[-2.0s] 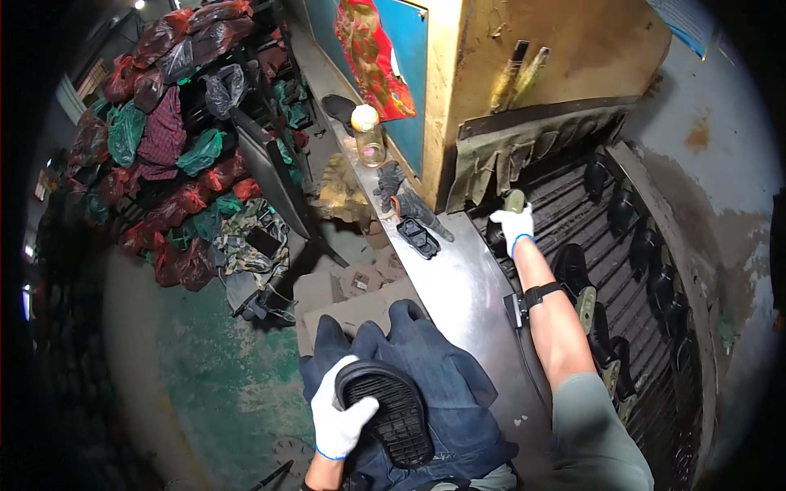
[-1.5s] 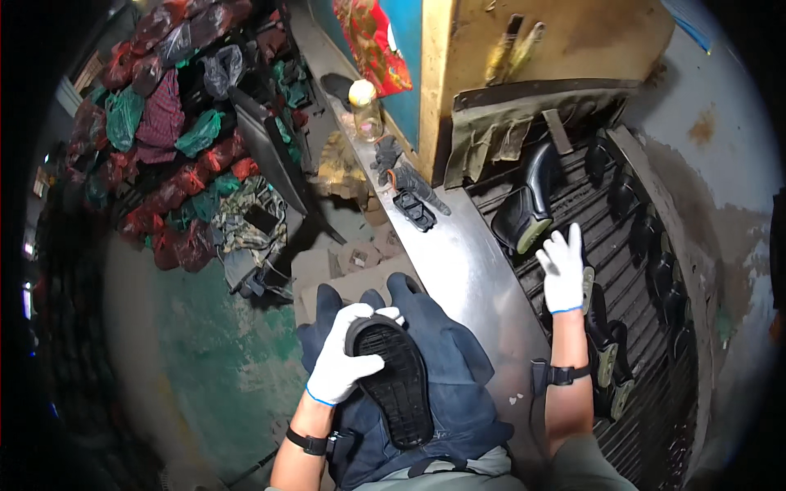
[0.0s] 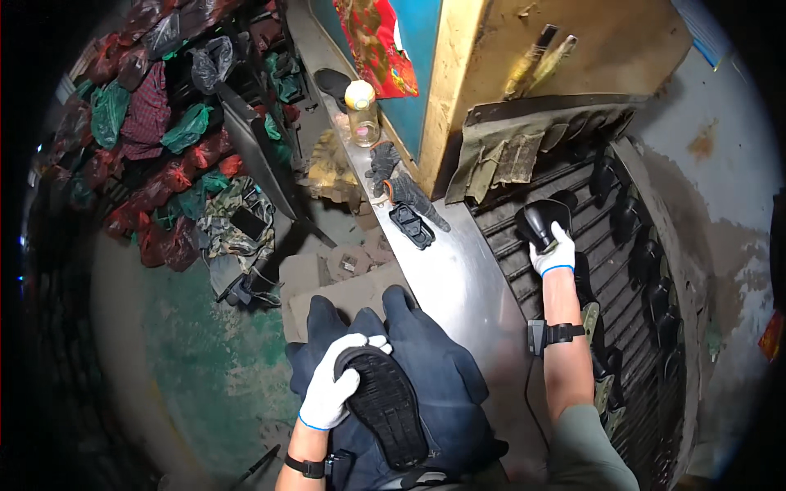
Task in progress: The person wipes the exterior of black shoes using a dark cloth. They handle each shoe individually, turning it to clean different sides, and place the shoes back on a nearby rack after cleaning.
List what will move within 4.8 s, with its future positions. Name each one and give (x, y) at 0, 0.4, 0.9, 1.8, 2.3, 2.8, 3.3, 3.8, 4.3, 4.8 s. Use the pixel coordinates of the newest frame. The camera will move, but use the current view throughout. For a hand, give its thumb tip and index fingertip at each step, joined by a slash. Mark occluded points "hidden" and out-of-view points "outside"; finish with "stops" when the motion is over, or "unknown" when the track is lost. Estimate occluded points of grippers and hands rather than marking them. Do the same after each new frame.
black leather shoe on green last: (544, 221) (615, 300) (497, 394) (374, 472) (362, 470) (371, 443) (388, 397) (367, 392) (357, 375) (398, 455)
black rubber sole: (384, 405) (392, 425) (374, 437) (320, 421) (331, 402) (395, 420) (414, 446) (398, 435) (377, 404) (347, 419)
left hand: (359, 375)/(365, 339) (362, 390)/(369, 348) (356, 410)/(370, 351) (302, 463)/(349, 371) outside/(342, 404) (420, 477)/(431, 465) (419, 476)/(431, 459) (381, 452)/(355, 422) (374, 426)/(354, 407) outside/(374, 475)
right hand: (553, 224)/(552, 221) (638, 334)/(599, 265) (512, 451)/(488, 397) outside/(429, 443) (386, 479)/(383, 436) (408, 412)/(388, 365) outside/(403, 490) (407, 452)/(403, 419) (393, 421)/(394, 385) (471, 442)/(433, 420)

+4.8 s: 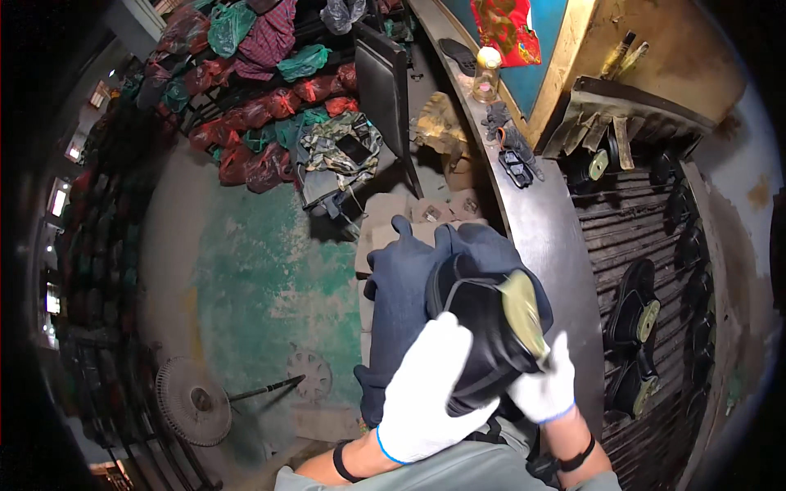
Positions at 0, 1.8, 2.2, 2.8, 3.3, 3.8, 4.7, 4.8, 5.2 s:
black leather shoe on green last: (485, 331) (532, 319) (628, 263) (634, 283) stops
black rubber sole: (438, 295) (510, 309) (614, 264) (627, 255) hidden hidden hidden hidden hidden
black leather shoe on green last: (588, 169) (588, 169) (588, 169) (588, 169) (604, 193) (605, 248) (474, 347) (476, 345) (469, 330)
black rubber sole: hidden hidden hidden (497, 279) (472, 308) (483, 319) (448, 254) (450, 253) (441, 251)
left hand: (487, 403)/(466, 334) (438, 260)/(451, 242) (460, 290)/(469, 281) (489, 283)/(488, 260) (472, 277)/(472, 252) (478, 275)/(501, 252) (428, 288)/(477, 226) (429, 289)/(480, 228) (452, 336)/(475, 228)
right hand: (549, 341)/(512, 323) (559, 364)/(563, 299) (641, 226)/(648, 212) (572, 278)/(594, 253) (598, 197)/(598, 196) (626, 296)/(585, 254) (471, 417)/(511, 343) (471, 418)/(511, 342) (466, 405)/(504, 329)

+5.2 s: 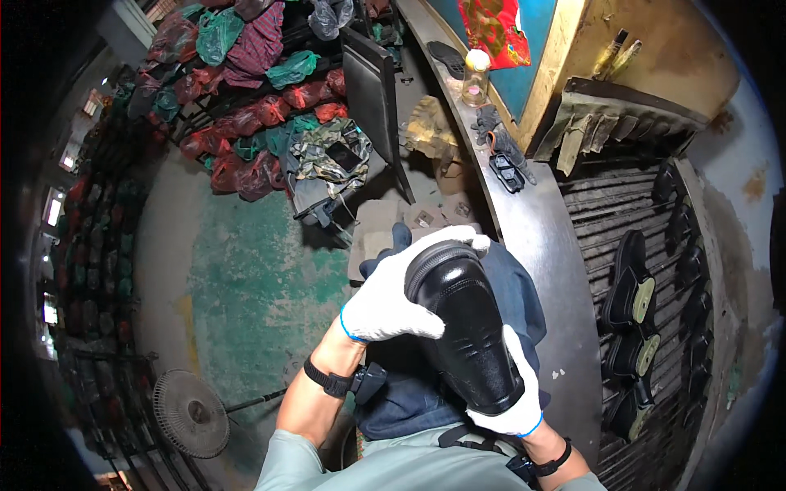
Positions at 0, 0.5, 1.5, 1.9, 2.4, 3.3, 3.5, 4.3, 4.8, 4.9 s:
black leather shoe on green last: (467, 334) (457, 326) (444, 302) (451, 286) (453, 285) (473, 347) (435, 354) (458, 362) (526, 338) (571, 314)
black rubber sole: (435, 255) (455, 311) (468, 368) (454, 318) (451, 346) (435, 342) (475, 340) (434, 295) (492, 326) (542, 308)
left hand: (450, 341)/(469, 231) (465, 435)/(493, 422) (446, 390)/(451, 350) (443, 329)/(424, 295) (472, 384)/(433, 328) (427, 320)/(426, 297) (403, 320)/(446, 318) (455, 342)/(431, 282) (487, 290)/(478, 244) (486, 296)/(482, 252)
right hand: (466, 409)/(502, 331) (508, 308)/(491, 246) (480, 405)/(466, 359) (477, 342)/(482, 304) (475, 363)/(489, 322) (492, 377)/(487, 325) (499, 344)/(490, 312) (449, 373)/(462, 285) (558, 383)/(553, 311) (605, 334)/(600, 303)

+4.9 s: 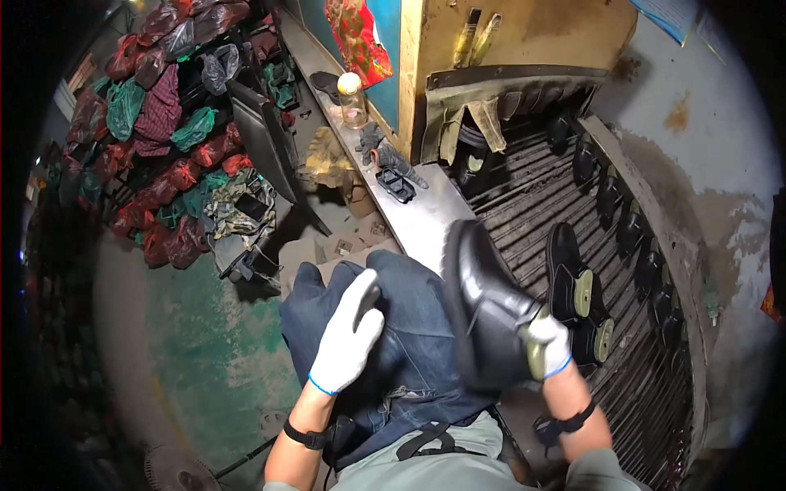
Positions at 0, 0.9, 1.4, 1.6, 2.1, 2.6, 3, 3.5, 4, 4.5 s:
black leather shoe on green last: (494, 309) (555, 264) stops
black rubber sole: (458, 313) (520, 242) hidden hidden hidden hidden hidden hidden hidden hidden
black leather shoe on green last: (473, 166) (482, 173) (486, 176) (499, 181) (473, 291) (380, 366) (376, 365) (377, 369) (370, 355) (358, 335)
black rubber sole: hidden (465, 228) (383, 349) (378, 336) (365, 341) (320, 291) (321, 294) (353, 321) (386, 354) (376, 390)
left hand: (385, 321)/(373, 280) (383, 312)/(390, 280) (381, 325)/(374, 293) (358, 303)/(376, 279) (338, 286)/(363, 254) (293, 325)/(345, 257) (288, 332)/(350, 259) (360, 403)/(360, 298) (408, 414)/(425, 399) (399, 425)/(390, 396)
right hand: (531, 322)/(520, 292) (470, 270)/(489, 239) (476, 172)/(501, 165) (511, 183)/(503, 177) (493, 356)/(495, 293) (406, 439)/(420, 357) (400, 436)/(415, 357) (370, 383)/(372, 319) (382, 319)/(363, 302) (413, 425)/(381, 399)

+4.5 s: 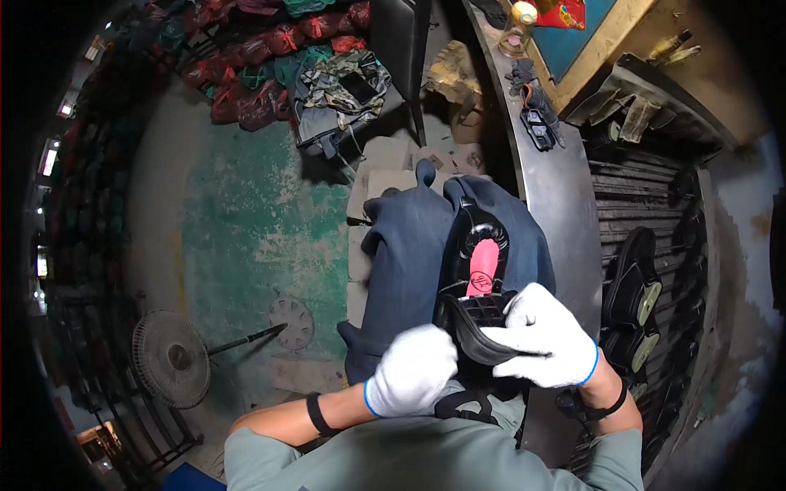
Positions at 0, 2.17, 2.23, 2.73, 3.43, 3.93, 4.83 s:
black leather shoe on green last: (476, 260) (478, 296) (471, 295) (434, 320) (505, 289) (536, 235) (610, 250)
black rubber sole: (479, 329) (453, 290) (448, 285) (427, 258) (477, 286) (535, 221) (609, 228)
left hand: (464, 372)/(474, 337) (451, 259)/(444, 238) (448, 265)/(443, 245) (455, 315)/(437, 223) (464, 232)/(469, 207) (518, 259)/(533, 263) (510, 255)/(517, 258)
right hand: (498, 381)/(485, 342) (531, 342)/(507, 281) (517, 354)/(506, 274) (436, 375)/(471, 249) (550, 360)/(518, 304) (558, 329)/(592, 258) (633, 139)/(630, 136)

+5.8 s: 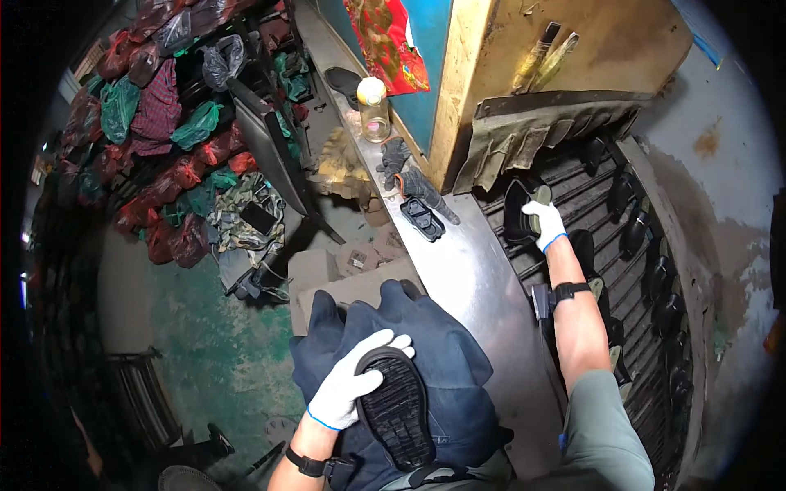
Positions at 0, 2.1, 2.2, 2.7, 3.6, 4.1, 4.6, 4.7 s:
black leather shoe on green last: (524, 211) outside outside (393, 382) (351, 380) (357, 371) outside (401, 479)
black rubber sole: (395, 408) (380, 401) (373, 414) (413, 428) (391, 424) (384, 403) outside (355, 435)
left hand: (384, 378)/(394, 339) outside/(423, 458) outside/(440, 489) (429, 467)/(445, 450) (381, 437)/(358, 403) (384, 426)/(363, 410) outside/(340, 464) outside/(384, 476)
right hand: (527, 208)/(531, 197) (414, 454)/(416, 389) (415, 453)/(417, 378) (426, 470)/(397, 442) (409, 443)/(405, 406) (403, 426)/(403, 383) (457, 483)/(430, 436) (476, 437)/(431, 422)

